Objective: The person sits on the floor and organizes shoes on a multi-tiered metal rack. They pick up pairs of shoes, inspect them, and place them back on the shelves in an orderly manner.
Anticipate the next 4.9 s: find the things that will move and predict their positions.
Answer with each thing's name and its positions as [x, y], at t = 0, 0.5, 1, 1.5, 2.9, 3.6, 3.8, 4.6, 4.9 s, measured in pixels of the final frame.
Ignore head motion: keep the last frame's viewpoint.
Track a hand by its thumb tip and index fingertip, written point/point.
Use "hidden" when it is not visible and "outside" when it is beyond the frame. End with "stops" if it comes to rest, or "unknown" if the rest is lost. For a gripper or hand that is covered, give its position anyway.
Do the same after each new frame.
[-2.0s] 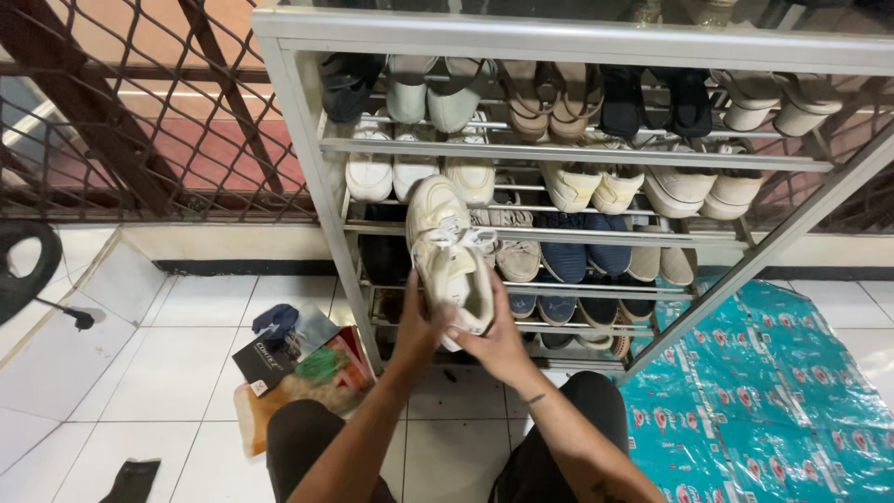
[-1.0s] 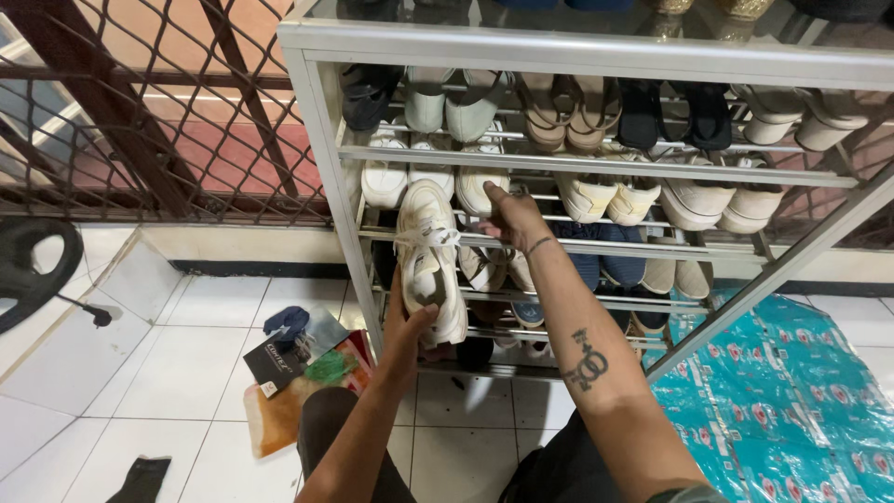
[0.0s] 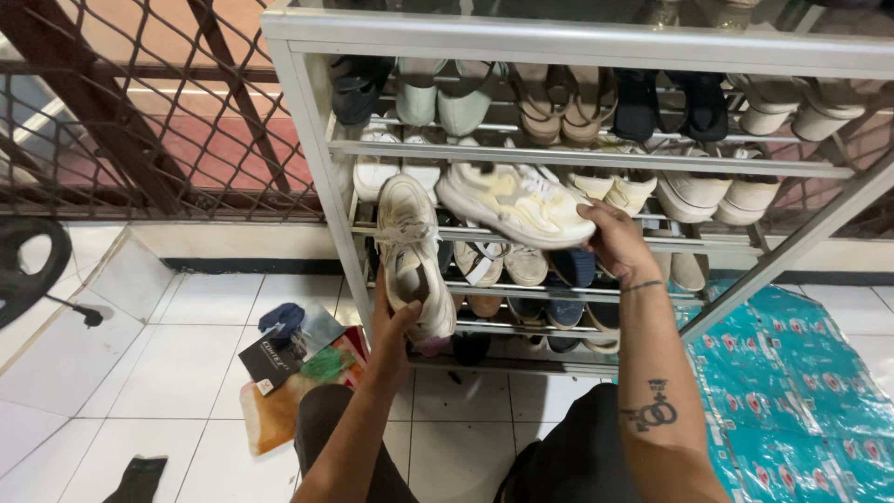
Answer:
cream chunky sneaker: [413, 257] [386, 262] [402, 266] [416, 266] [481, 193] [484, 181] [481, 181] [471, 168] [471, 168]
cream chunky sneaker: [517, 204] [505, 210] [464, 213] [487, 201] [530, 189] [527, 186] [524, 187] [520, 178] [521, 170]
left hand: [416, 309]/[393, 256] [389, 312]/[367, 265] [412, 315]/[381, 271] [432, 323]/[392, 270] [483, 179]/[484, 169] [502, 214]/[463, 164] [493, 218]/[468, 167] [440, 200]/[414, 160] [406, 210]/[363, 185]
right hand: [582, 206]/[571, 203] [570, 183]/[561, 191] [493, 173]/[528, 159] [457, 229]/[482, 207] [526, 204]/[538, 195] [521, 197]/[539, 184] [522, 193]/[541, 174] [514, 183]/[533, 162] [473, 208]/[525, 167]

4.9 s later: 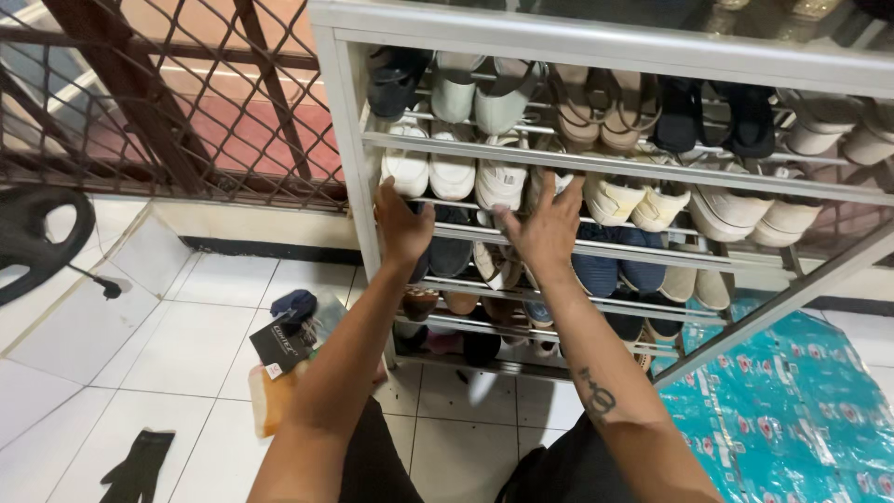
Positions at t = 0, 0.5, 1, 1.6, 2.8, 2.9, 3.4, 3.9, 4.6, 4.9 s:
white low-top sneaker: [405, 159] [405, 159] [403, 151] [399, 219] [308, 318] [308, 315] [353, 306] [356, 302] [364, 295] [378, 292]
white low-top sneaker: [451, 163] [451, 163] [452, 153] [479, 208] [421, 228] [416, 222] [399, 204] [389, 196] [386, 155] [388, 159]
left hand: [430, 206]/[389, 177] [406, 163]/[375, 173] [411, 163]/[411, 168] [402, 265]/[390, 262] [248, 327]/[246, 319] [250, 330]/[250, 324] [288, 320]/[294, 313] [296, 314]/[299, 310] [300, 310]/[305, 306] [311, 297]/[319, 292]
right hand: [498, 208]/[554, 171] [462, 199]/[485, 192] [461, 163]/[452, 179] [513, 248]/[504, 257] [444, 160]/[451, 153] [429, 151]/[437, 140] [403, 143]/[407, 144] [394, 230]/[403, 209] [382, 168]/[396, 153] [441, 254]/[438, 216]

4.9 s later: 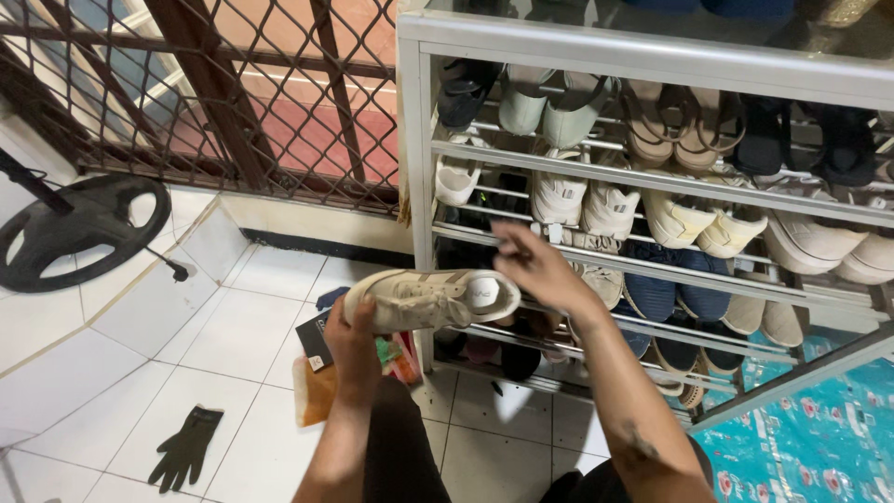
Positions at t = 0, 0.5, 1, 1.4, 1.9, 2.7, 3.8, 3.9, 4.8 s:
white low-top sneaker: [430, 300] [502, 276] [511, 223] [498, 189] [502, 178] [513, 165] [505, 152] [504, 156] [500, 171]
white low-top sneaker: [458, 169] [458, 169] [458, 169] [458, 169] [461, 150] [468, 147] [463, 146] [461, 150] [463, 160]
left hand: [366, 301]/[373, 297] [449, 237]/[448, 234] [494, 249]/[490, 222] [472, 231]/[472, 200] [478, 190]/[470, 156] [474, 178]/[469, 155] [481, 191]/[483, 168] [480, 191]/[481, 172] [478, 192]/[463, 165]
right hand: [496, 267]/[493, 228] [529, 334]/[558, 302] [505, 260]/[538, 243] [477, 216]/[511, 197] [489, 206]/[514, 191] [508, 178]/[537, 167] [494, 186]/[499, 180] [490, 181]/[495, 178] [486, 189]/[499, 183]

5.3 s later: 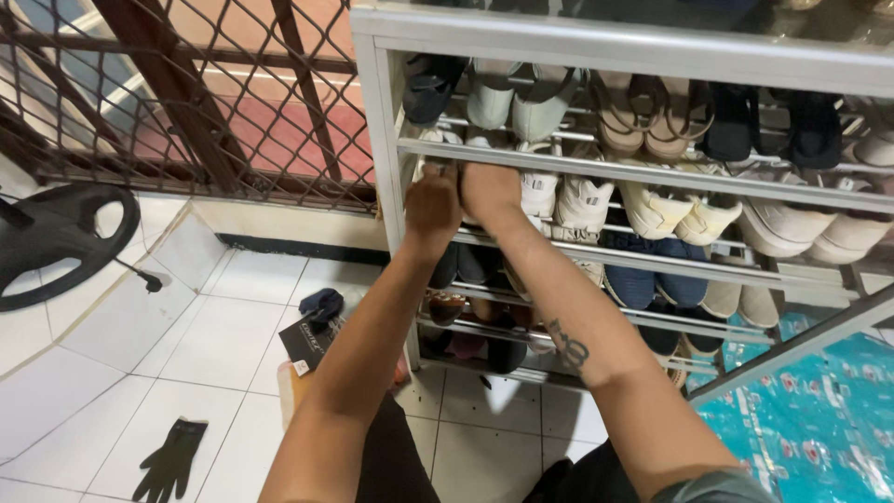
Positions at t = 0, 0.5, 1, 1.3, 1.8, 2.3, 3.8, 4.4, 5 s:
white low-top sneaker: [479, 159] [484, 174] [479, 166] [494, 164] [489, 163] [483, 161] [490, 175] stops
pale yellow sneaker: [708, 215] [708, 215] [708, 215] [708, 215] [708, 215] [708, 215] [727, 219] [735, 218] [730, 197]
left hand: [450, 193]/[448, 178] [474, 212]/[456, 169] [465, 184]/[457, 140] [477, 157]/[480, 136] [484, 148]/[475, 143] [482, 144]/[472, 139] [610, 245]/[611, 184] [631, 245]/[634, 190] [674, 229]/[687, 199]
right hand: [467, 179]/[473, 175] [473, 197]/[494, 179] [470, 179]/[490, 174] [480, 195]/[496, 181] [468, 191]/[494, 162] [467, 195]/[488, 167] [642, 207]/[678, 205] [699, 222]/[780, 225] [689, 224]/[738, 197]

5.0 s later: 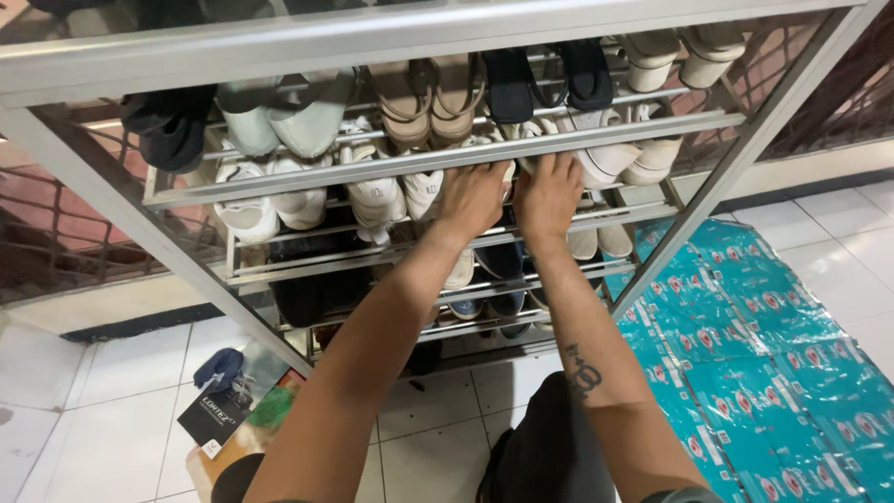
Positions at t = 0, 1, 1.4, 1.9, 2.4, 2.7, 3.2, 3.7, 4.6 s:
black sneaker with neon green heel: [298, 284] [298, 284] [298, 284] [298, 284] [298, 284] [298, 284] [298, 284] [298, 284] [278, 281]
black sneaker with neon green heel: [345, 272] [345, 272] [345, 272] [345, 272] [345, 272] [345, 272] [345, 272] [345, 272] [342, 253]
pale yellow sneaker: [536, 145] [530, 169] stops
left hand: [506, 188]/[507, 156] [508, 205]/[500, 163] [447, 213]/[406, 171] [399, 211]/[354, 170] [354, 262]/[331, 232] [317, 317]/[306, 305] [328, 321]/[335, 322] [330, 318]/[340, 324] [311, 322]/[314, 317]
right hand: [520, 178]/[547, 142] [556, 184]/[598, 163] [593, 169]/[633, 154] [436, 217]/[462, 204] [441, 232]/[455, 227] [447, 286]/[456, 287] [434, 306]/[439, 307] [410, 311]/[416, 311] [366, 281]/[364, 290]

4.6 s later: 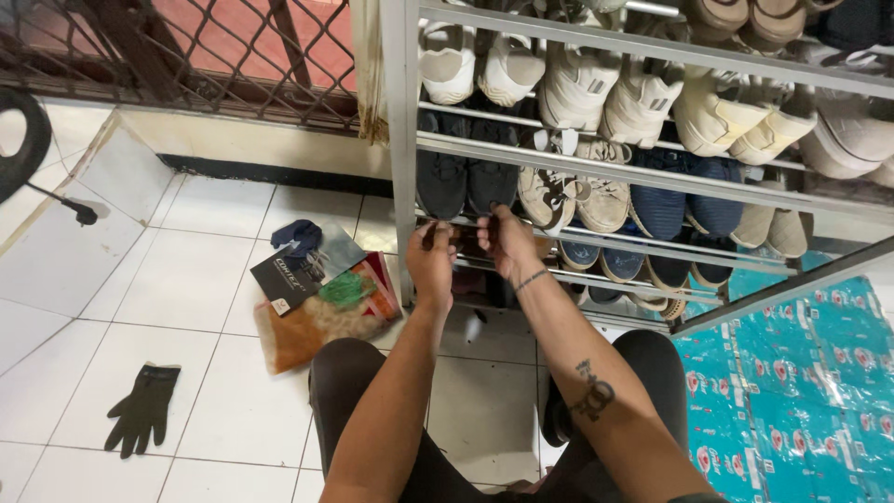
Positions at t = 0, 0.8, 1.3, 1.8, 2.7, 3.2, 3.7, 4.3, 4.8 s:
black sneaker with neon green heel: [441, 168] [442, 184] [456, 201] [453, 217] [474, 351] [474, 335] [473, 340] [461, 326] [452, 310]
black sneaker with neon green heel: [493, 165] [519, 209] [556, 225] [580, 227] [538, 234] [449, 196] [461, 199] [449, 186] [441, 166]
left hand: [443, 225]/[442, 222] [443, 220]/[440, 220] [437, 245]/[433, 250] [400, 246]/[394, 252] [485, 289]/[478, 276] [462, 268]/[450, 256] [472, 275]/[463, 262] [461, 265]/[450, 250] [445, 250]/[422, 223]
right hand: [494, 205]/[487, 214] [550, 264]/[546, 272] [612, 269]/[604, 273] [655, 258]/[643, 262] [618, 221]/[607, 224] [487, 171]/[485, 165] [471, 214]/[475, 204] [461, 204]/[465, 194] [454, 178]/[461, 169]

